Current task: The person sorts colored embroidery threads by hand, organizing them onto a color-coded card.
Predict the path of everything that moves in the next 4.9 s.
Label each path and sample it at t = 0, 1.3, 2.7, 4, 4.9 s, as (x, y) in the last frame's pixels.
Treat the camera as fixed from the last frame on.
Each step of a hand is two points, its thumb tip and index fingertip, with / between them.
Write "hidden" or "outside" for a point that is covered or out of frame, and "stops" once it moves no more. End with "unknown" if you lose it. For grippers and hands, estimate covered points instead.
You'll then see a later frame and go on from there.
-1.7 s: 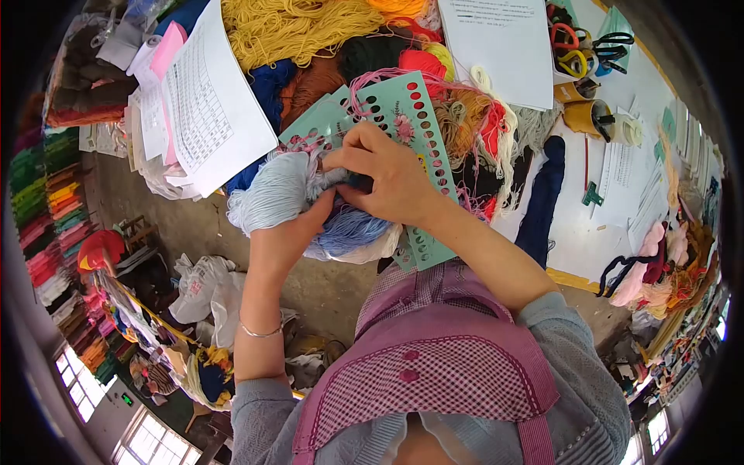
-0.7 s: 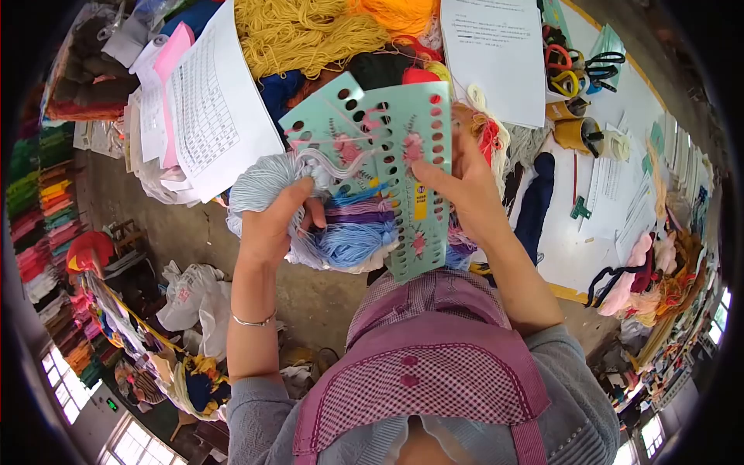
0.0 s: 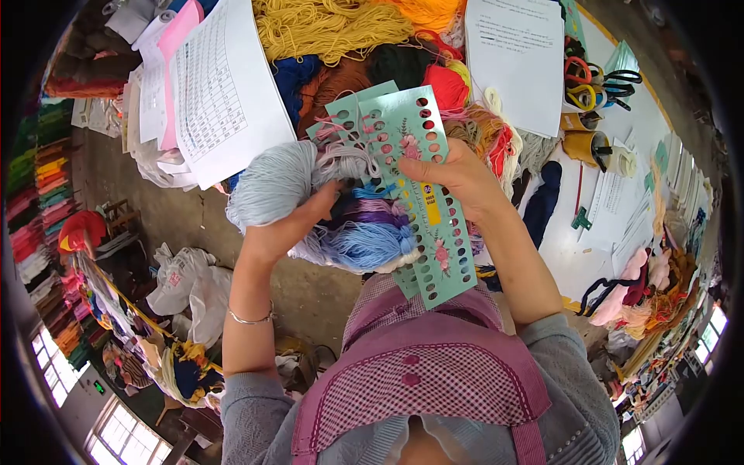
green thread organizer cards with attached threads: (418, 192) (424, 185) (424, 163) stops
large pale blue thread skein: (270, 186) (225, 228) (284, 176) (238, 362) (272, 395)
left hand: (342, 188)/(331, 187) (244, 194)/(282, 178) (350, 160)/(341, 148) (166, 342)/(237, 317) (320, 413)/(335, 399)
right hand: (404, 168)/(392, 150) (420, 136)/(443, 117) (369, 181)/(377, 148) (314, 358)/(313, 343) (358, 414)/(355, 406)

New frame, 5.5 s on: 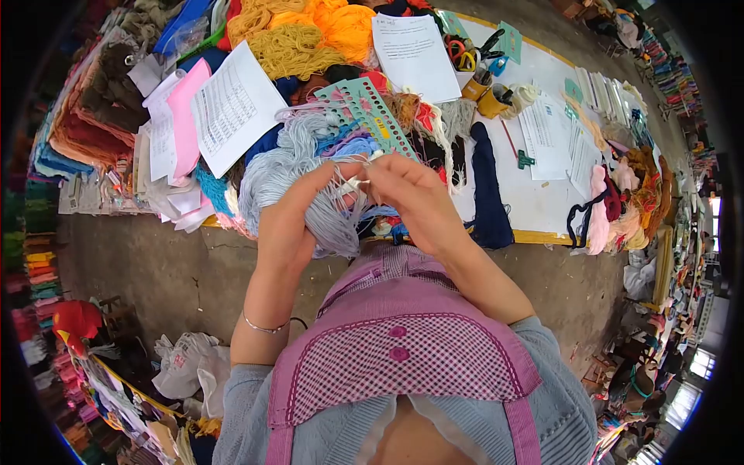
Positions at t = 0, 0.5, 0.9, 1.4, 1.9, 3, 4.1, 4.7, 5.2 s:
large pale blue thread skein: (314, 198) (304, 189) (305, 191) (319, 196) (312, 193) (317, 195) (316, 197) (323, 195) (330, 201)
left hand: (324, 169)/(350, 162) (325, 178)/(342, 168) (329, 178)/(350, 162) (310, 156)/(345, 146) (329, 169)/(345, 162) (339, 172)/(361, 163) (362, 193)/(361, 180) (334, 179)/(361, 175) (369, 213)/(372, 164)
right hand: (373, 176)/(357, 175) (370, 180)/(362, 176) (356, 190)/(346, 185) (348, 191)/(339, 187) (354, 196)/(350, 195) (367, 192)/(355, 188) (382, 196)/(377, 202) (379, 198)/(367, 185) (378, 187)/(368, 191)

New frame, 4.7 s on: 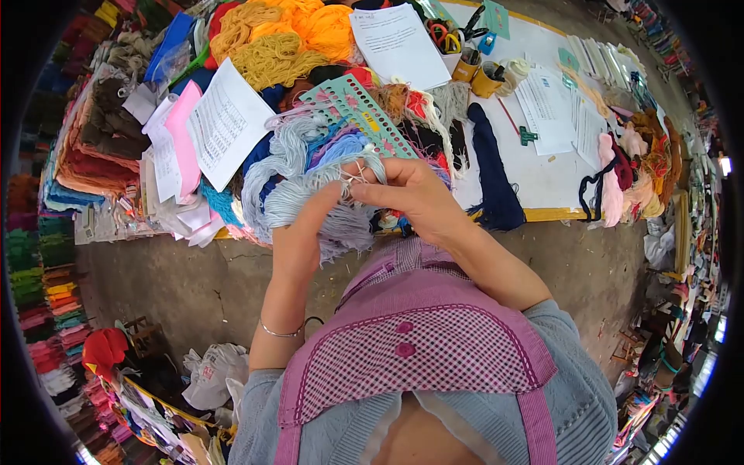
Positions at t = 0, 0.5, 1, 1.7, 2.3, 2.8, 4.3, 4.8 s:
large pale blue thread skein: (305, 195) (310, 200) (291, 196) (291, 200) (316, 214) (305, 212) (291, 204) (280, 201)
left hand: (312, 179)/(341, 170) (344, 207)/(347, 158) (327, 184)/(336, 166) (331, 188)/(341, 168) (302, 174)/(349, 162) (264, 177)/(333, 158) (298, 187)/(308, 169) (316, 188)/(325, 171)
right hand: (358, 190)/(347, 180) (357, 180)/(350, 186) (358, 186)/(348, 179) (355, 191)/(341, 187) (349, 193)/(338, 186) (364, 169)/(349, 170) (339, 193)/(332, 188) (364, 162)/(349, 166)

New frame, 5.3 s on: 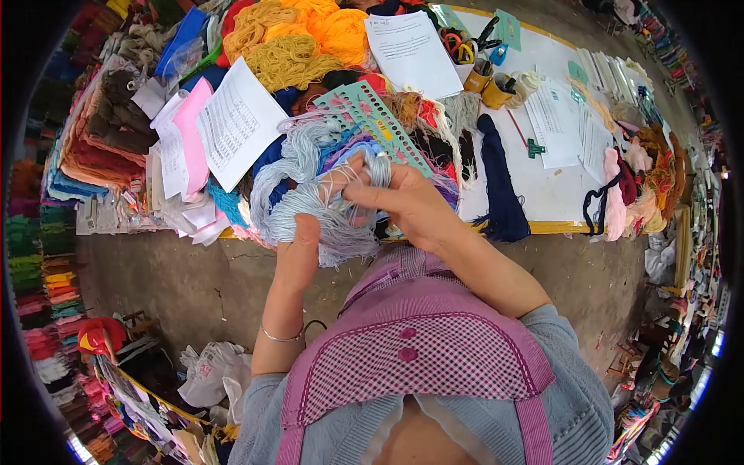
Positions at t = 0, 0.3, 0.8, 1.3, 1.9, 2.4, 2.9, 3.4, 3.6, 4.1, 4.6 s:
large pale blue thread skein: (308, 209) (311, 211) (317, 211) (315, 210) (314, 211) (272, 248) (221, 292) (420, 277) (473, 246) (469, 191) (460, 167)
smaller pale blue thread hank: hidden hidden hidden hidden hidden (456, 165) (582, 146) (478, 257) (544, 246) (515, 171) (504, 130)
left hand: (284, 216)/(333, 184) (328, 212)/(353, 176) (288, 198)/(347, 180) (330, 213)/(352, 190) (317, 204)/(342, 190) (151, 261)/(159, 283) (144, 301)/(160, 304) (433, 296)/(444, 344) (484, 281)/(489, 297) (510, 199)/(506, 143) (472, 123)/(465, 123)
right hand: (358, 184)/(351, 188) (350, 195)/(341, 195) (352, 200)/(338, 201) (357, 207)/(346, 199) (365, 207)/(354, 200) (527, 122)/(526, 127) (655, 129)/(644, 119) (405, 267)/(388, 258) (490, 241)/(484, 227) (536, 185)/(493, 177) (483, 120)/(476, 128)

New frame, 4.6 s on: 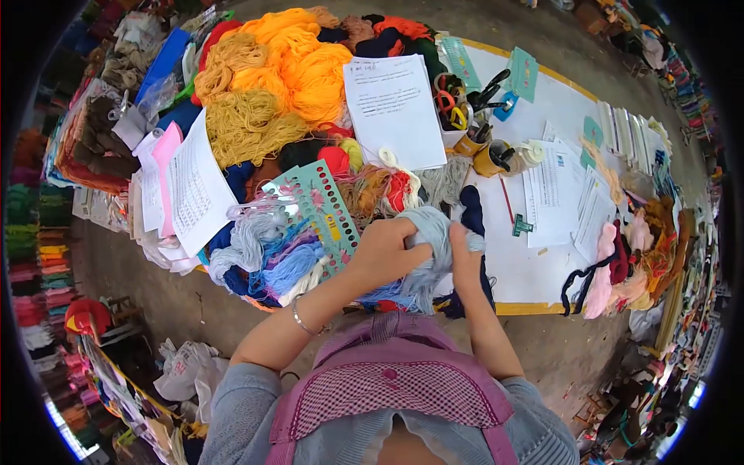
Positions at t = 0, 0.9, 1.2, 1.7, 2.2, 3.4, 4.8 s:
green thread organizer cards with attached threads: (322, 215) (322, 215) (322, 215) (322, 215) (325, 232) stops
large pale blue thread skein: (428, 246) (421, 181) stops
smaller pale blue thread hank: (472, 241) (503, 267) (413, 199) (373, 193) (319, 200) (318, 210) (306, 210)
left hand: (422, 250)/(417, 244) (408, 274)/(411, 272) (263, 213)/(262, 198) (309, 210)/(301, 213) (300, 215)/(299, 211) (300, 220)/(296, 214) (266, 212)/(271, 221)
right hand: (449, 228)/(441, 231) (629, 248)/(620, 244) (684, 186)/(677, 188) (360, 199)/(368, 192) (311, 208)/(312, 207) (311, 220)/(315, 208) (306, 214)/(312, 206)

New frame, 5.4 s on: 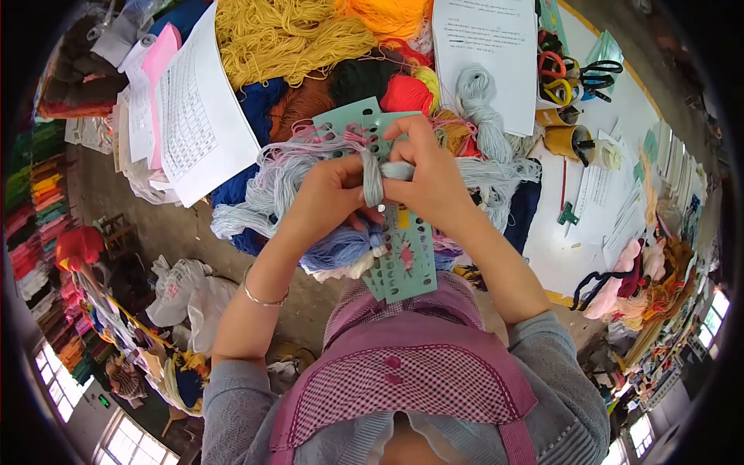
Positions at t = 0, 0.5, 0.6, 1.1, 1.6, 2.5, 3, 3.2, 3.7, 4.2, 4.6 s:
green thread organizer cards with attached threads: (393, 207) (379, 210) (382, 209) (379, 211) (385, 213) (378, 219) (372, 211) (374, 213) (380, 214) (378, 209) (377, 208)
smaller pale blue thread hank: (378, 174) (311, 186) (309, 181) (298, 200) (302, 182) (338, 189) (346, 183) (346, 183) (348, 188) (325, 197) (310, 197)
left hand: (380, 192)/(386, 175) (232, 210)/(241, 199) (223, 200)/(231, 186) (208, 240)/(208, 220) (247, 229)/(242, 200) (358, 212)/(322, 176) (345, 201)/(325, 175) (344, 200)/(322, 176) (328, 170)/(325, 180) (306, 189)/(299, 198) (282, 206)/(276, 210)
right hand: (378, 183)/(392, 138) (369, 186)/(352, 161) (369, 185)/(353, 155) (366, 189)/(353, 156) (371, 190)/(370, 184) (356, 208)/(356, 191) (359, 204)/(369, 188) (361, 201)/(369, 177) (348, 199)/(353, 179) (356, 204)/(344, 194) (361, 194)/(351, 182)

